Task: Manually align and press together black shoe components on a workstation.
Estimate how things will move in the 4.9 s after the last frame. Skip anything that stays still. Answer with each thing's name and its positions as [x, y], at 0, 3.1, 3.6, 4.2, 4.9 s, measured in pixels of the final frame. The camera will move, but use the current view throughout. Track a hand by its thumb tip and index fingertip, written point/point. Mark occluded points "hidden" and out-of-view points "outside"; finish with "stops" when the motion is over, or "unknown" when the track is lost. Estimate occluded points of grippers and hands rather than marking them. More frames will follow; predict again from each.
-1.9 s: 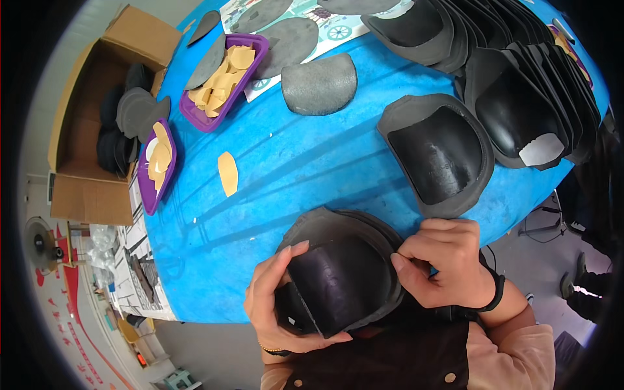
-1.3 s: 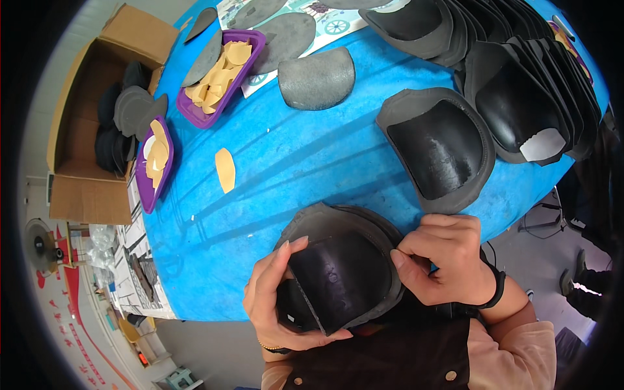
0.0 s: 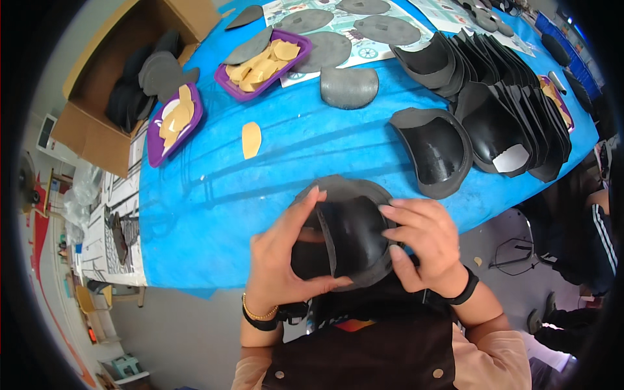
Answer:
black and gray shoe toe piece: [351, 234] [363, 200] [313, 223] [387, 215] [369, 224]
left hand: [347, 277]/[316, 187] [281, 223]/[242, 189] unknown
right hand: [398, 240]/[390, 230] [349, 222]/[370, 168] [333, 209]/[345, 172] [425, 198]/[438, 177] [418, 201]/[428, 182]

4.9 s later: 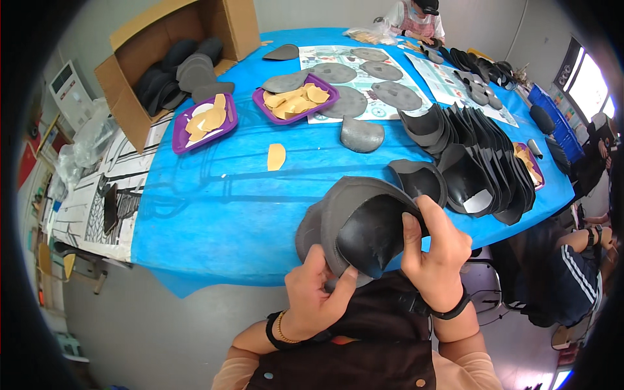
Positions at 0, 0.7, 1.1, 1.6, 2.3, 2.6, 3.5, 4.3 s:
black and gray shoe toe piece: [369, 229] [350, 237] [347, 217] [346, 231] [352, 218] [350, 216] [370, 218] [351, 245]
left hand: [353, 269]/[339, 256] [355, 250]/[348, 226] [330, 228]/[336, 208] [330, 227]/[330, 206] [344, 231]/[326, 212] [357, 234]/[347, 217] [314, 225]/[334, 219] [319, 275]/[324, 270]
right hand: [406, 213]/[415, 196] [399, 227]/[385, 207] [382, 233]/[384, 232] [371, 270]/[376, 268] [368, 247]/[362, 248] [370, 243]/[364, 257] [386, 233]/[391, 201] [372, 246]/[364, 220]

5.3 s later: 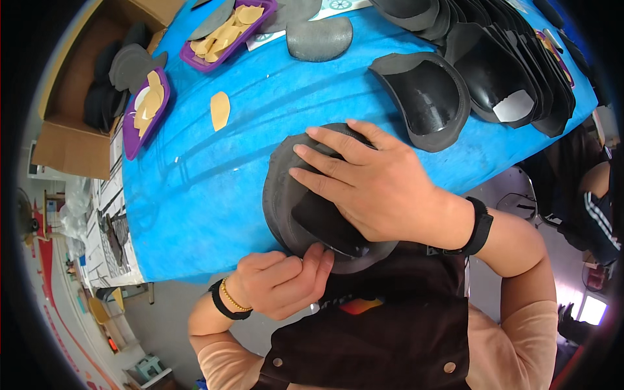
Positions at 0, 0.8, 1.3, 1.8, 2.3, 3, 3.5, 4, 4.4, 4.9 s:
black and gray shoe toe piece: [327, 207] [322, 203] [326, 200] [326, 198] [327, 201] [355, 222] [344, 209] [331, 203] [331, 205] [307, 196]
left hand: [304, 266]/[322, 255] [307, 255]/[322, 261] [312, 249]/[315, 263] [320, 242]/[330, 250] [311, 230]/[319, 222] [360, 261]/[313, 187] [316, 210]/[287, 207] [298, 191]/[281, 165] [307, 205]/[282, 174] [269, 212]/[241, 187]
right hand: [338, 193]/[305, 170] [342, 199]/[305, 175] [330, 202]/[300, 179] [326, 202]/[299, 176] [338, 189]/[315, 136] [390, 187]/[370, 188] [367, 217]/[363, 200] [360, 210]/[367, 183] [367, 204]/[336, 159] [367, 195]/[323, 196]

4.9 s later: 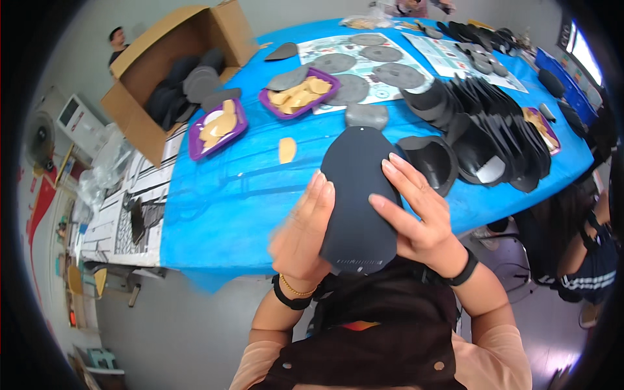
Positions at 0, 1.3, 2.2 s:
black and gray shoe toe piece: [359, 200] [375, 212] [364, 194]
tan and white adhesive patch: [287, 150] [284, 143] [362, 219]
left hand: [333, 207]/[327, 183] [280, 147]/[278, 145] [345, 221]/[333, 201]
right hand: [389, 213]/[370, 197] [407, 214]/[406, 178] [361, 237]/[370, 220]

